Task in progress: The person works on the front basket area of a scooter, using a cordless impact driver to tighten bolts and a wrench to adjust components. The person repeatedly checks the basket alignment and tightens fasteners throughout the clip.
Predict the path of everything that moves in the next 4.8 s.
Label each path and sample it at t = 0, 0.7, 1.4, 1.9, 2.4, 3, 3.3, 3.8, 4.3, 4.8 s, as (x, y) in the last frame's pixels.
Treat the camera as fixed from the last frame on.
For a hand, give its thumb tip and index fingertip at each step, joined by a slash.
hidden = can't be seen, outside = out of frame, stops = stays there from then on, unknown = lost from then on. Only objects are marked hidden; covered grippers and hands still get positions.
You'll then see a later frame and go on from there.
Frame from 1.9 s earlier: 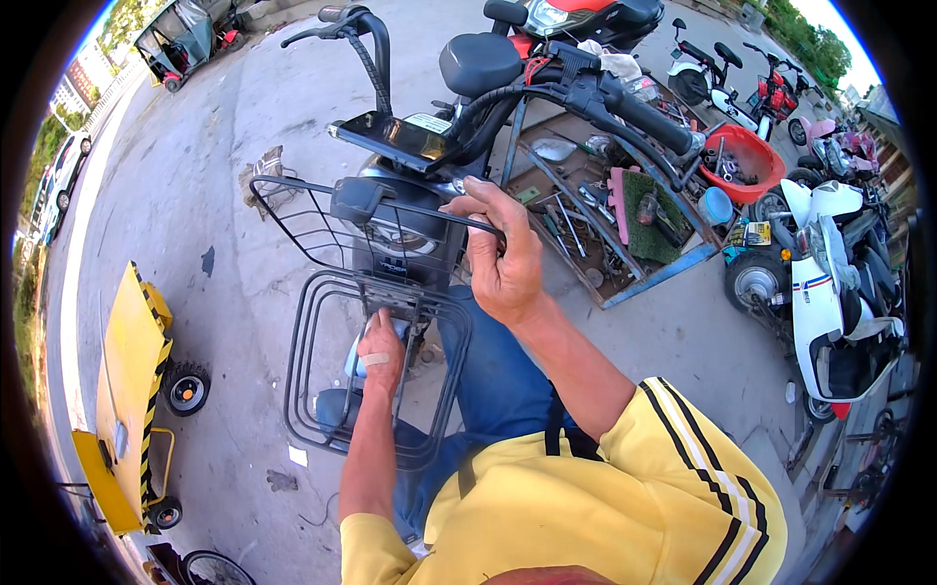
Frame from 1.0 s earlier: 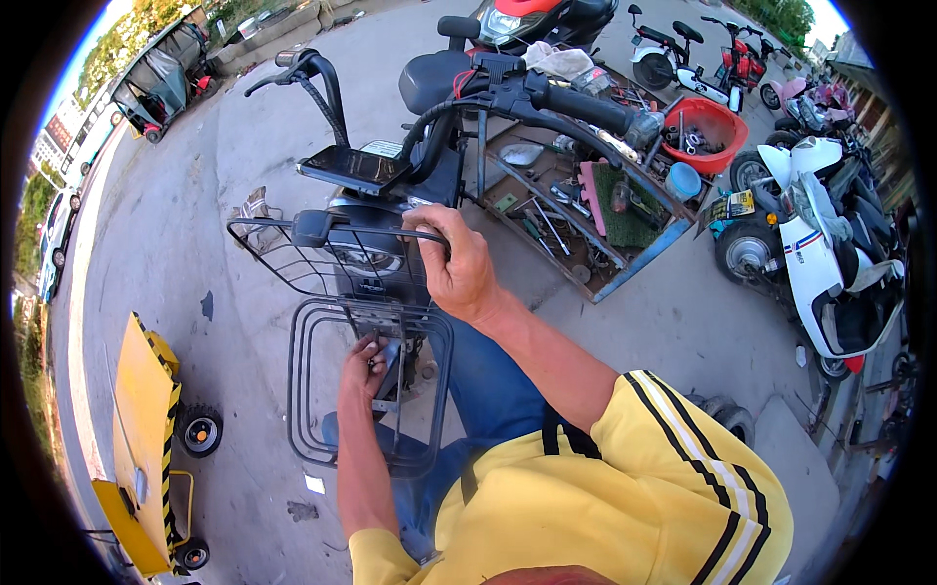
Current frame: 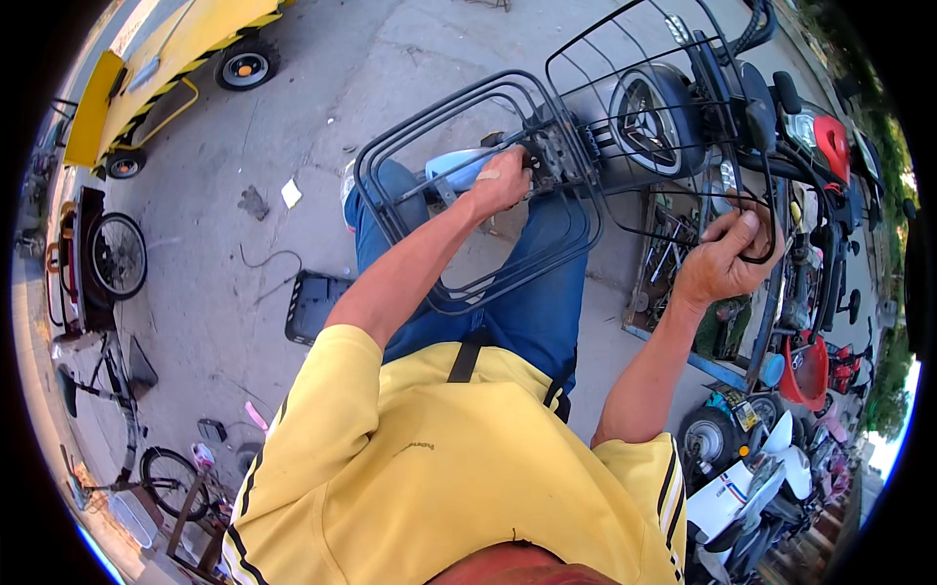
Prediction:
black wire basket lid: (662, 132) (683, 126) (681, 115) (677, 118) (676, 115) (676, 110) (680, 118) (674, 124) (679, 126) (668, 122)
small metal socket wrench: (524, 158) hidden hidden (546, 152) (544, 154) hidden hidden hidden hidden (517, 150)
left hand: (521, 171)/(524, 162) (539, 167)/(539, 166) (548, 152)/(549, 156) (543, 142)/(551, 154) (538, 143)/(551, 153) (550, 153)/(552, 164) (545, 165)/(545, 150) (542, 156)/(540, 148) (526, 149)/(532, 141) (521, 145)/(525, 142)
right hand: (752, 213)/(764, 205) (768, 204)/(785, 191) (768, 201)/(783, 190) (768, 201)/(778, 192) (767, 203)/(777, 196) (766, 203)/(776, 198) (766, 203)/(778, 195) (763, 204)/(763, 195) (735, 208)/(747, 196) (721, 200)/(731, 188)

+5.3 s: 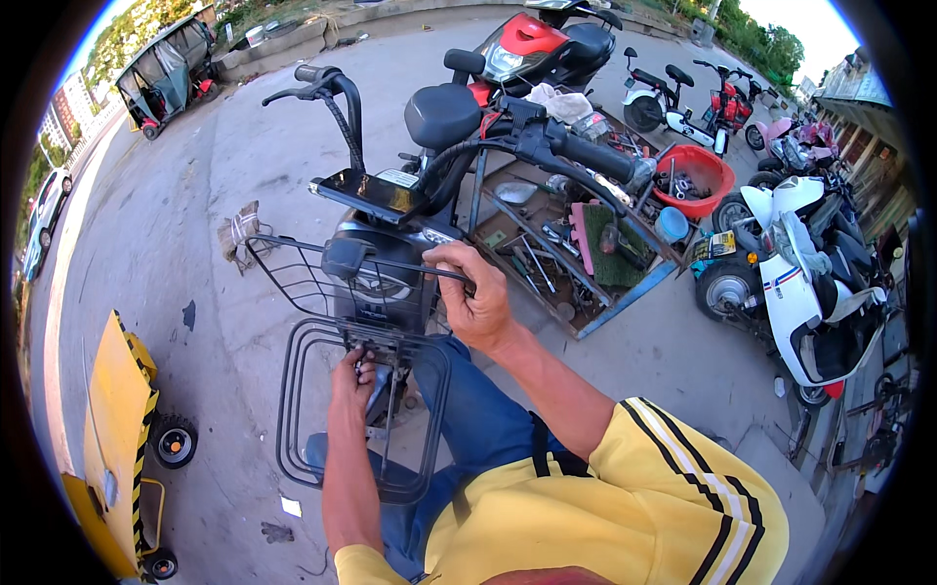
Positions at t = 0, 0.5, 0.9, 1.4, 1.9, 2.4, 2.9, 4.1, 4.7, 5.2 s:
small metal socket wrench: (360, 363) (356, 365) (354, 354) (356, 352) (358, 351) (358, 364) (358, 366) (350, 367) (352, 363) (370, 346)
right hand: (440, 268)/(433, 256) (442, 270)/(433, 256) (435, 269)/(424, 257) (439, 268)/(428, 258) (437, 275)/(428, 260) (434, 277)/(425, 259) (432, 269)/(421, 255) (430, 273)/(420, 260) (430, 271)/(420, 258) (447, 255)/(435, 237)

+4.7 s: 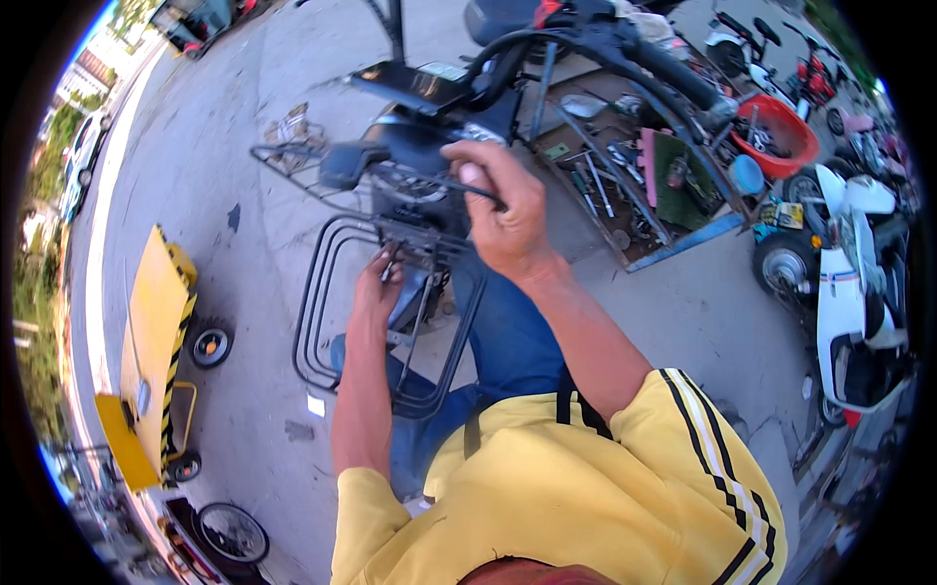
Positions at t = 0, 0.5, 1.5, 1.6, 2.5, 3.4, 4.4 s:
black wire basket lid: (373, 187) (396, 187) (407, 171) (407, 167) (408, 155) (410, 168) (379, 190)
small metal socket wrench: (389, 265) (409, 247) hidden hidden hidden hidden (406, 262)
left hand: (387, 253)/(394, 245) (406, 250)/(404, 242) (414, 243)/(413, 238) (420, 246)/(412, 235) (430, 251)/(434, 248) (433, 253)/(427, 241) (417, 260)/(418, 251)
right hand: (470, 171)/(458, 155) (491, 155)/(478, 133) (496, 142)/(480, 120) (496, 142)/(483, 120) (499, 139)/(482, 119) (497, 144)/(479, 123) (475, 174)/(457, 164)

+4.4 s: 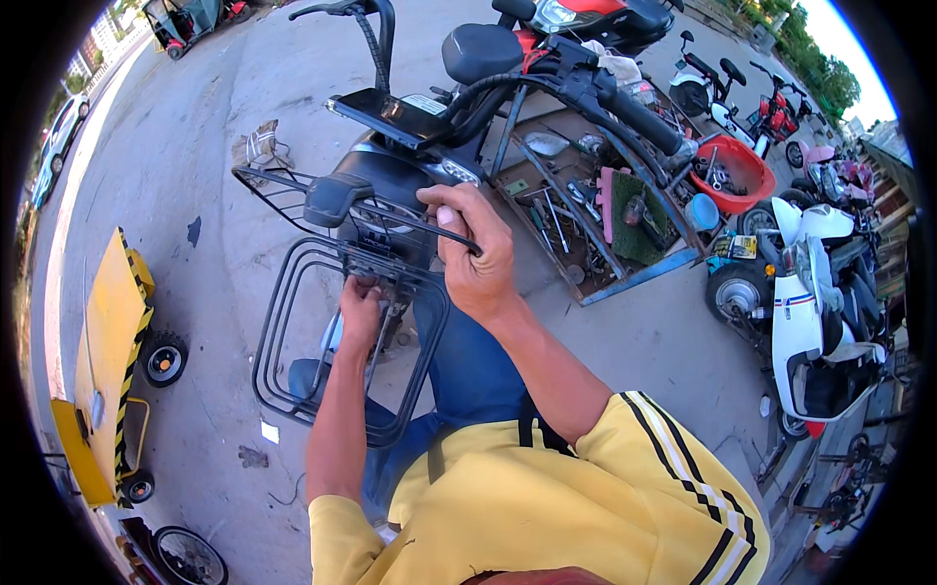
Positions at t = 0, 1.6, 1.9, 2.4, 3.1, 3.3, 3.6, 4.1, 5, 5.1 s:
right hand: (448, 207)/(432, 196) (433, 216)/(422, 195) stops

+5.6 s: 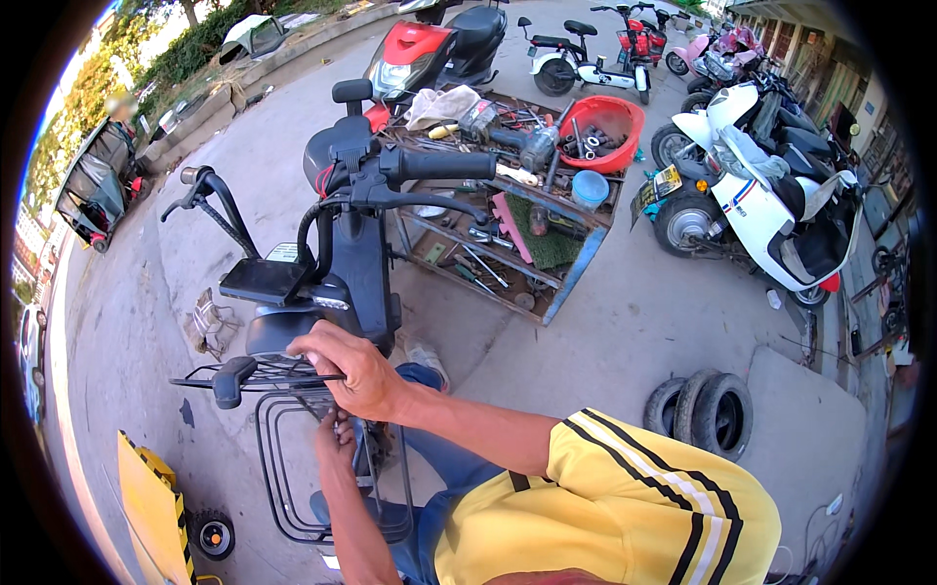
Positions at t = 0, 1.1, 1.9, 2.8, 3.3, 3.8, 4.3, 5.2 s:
black wire basket lid: (262, 379) (258, 383) (256, 383) (261, 380) (263, 376) (272, 366) (283, 339) (285, 345)
small metal socket wrench: (337, 426) (336, 421) (341, 425) (327, 415) (319, 409) (324, 415) (344, 399) (342, 400)
right hand: (320, 359)/(296, 352) (318, 359)/(292, 353) (315, 360)/(291, 354) (316, 358)/(294, 353) (323, 356)/(298, 349) (331, 334)/(314, 329) (322, 311)/(308, 297) (323, 313)/(313, 300)

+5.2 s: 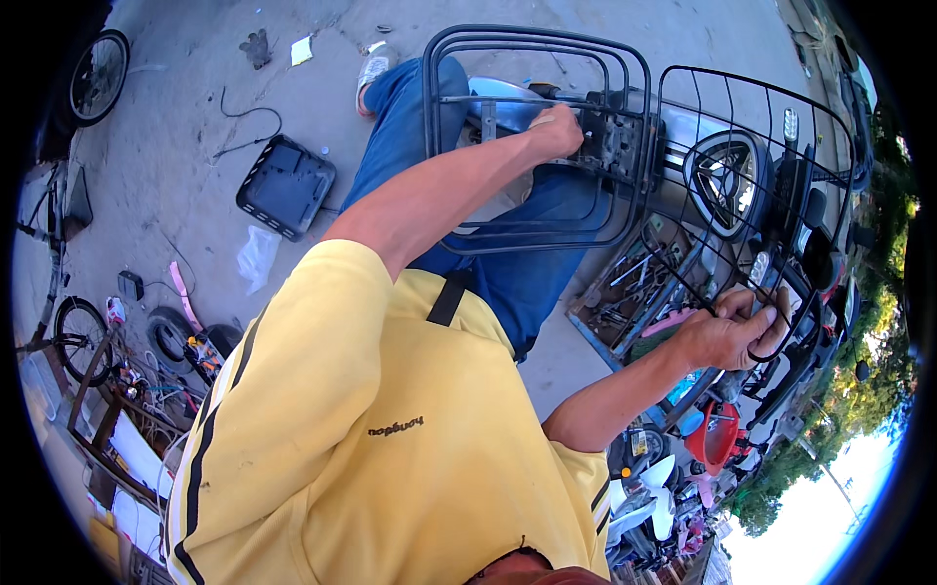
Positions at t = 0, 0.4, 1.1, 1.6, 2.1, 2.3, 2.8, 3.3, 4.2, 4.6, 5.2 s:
black wire basket lid: (747, 197) (742, 195) (776, 235) (778, 234) (779, 240) (776, 234) (780, 234) (770, 227) (747, 191) stops
small metal socket wrench: (584, 133) (573, 138) (547, 103) (537, 109) (536, 114) (550, 111) (528, 107) (545, 113) (552, 127) stops
left hand: (574, 131)/(570, 132) (573, 135)/(570, 139) (553, 108)/(557, 105) (554, 108)/(552, 113) (553, 113)/(554, 112) (552, 116)/(559, 113) (541, 101)/(549, 108) (547, 124)/(551, 117) (547, 133)/(540, 133) (554, 138)/(553, 129) (555, 141)/(549, 139)
right hand: (776, 311)/(781, 288) (771, 311)/(777, 288) (752, 281)/(767, 273) (745, 277)/(765, 268) (744, 281)/(767, 275) (742, 276)/(764, 269) (744, 277)/(767, 271) (748, 282)/(764, 273) (748, 290)/(757, 269) stops

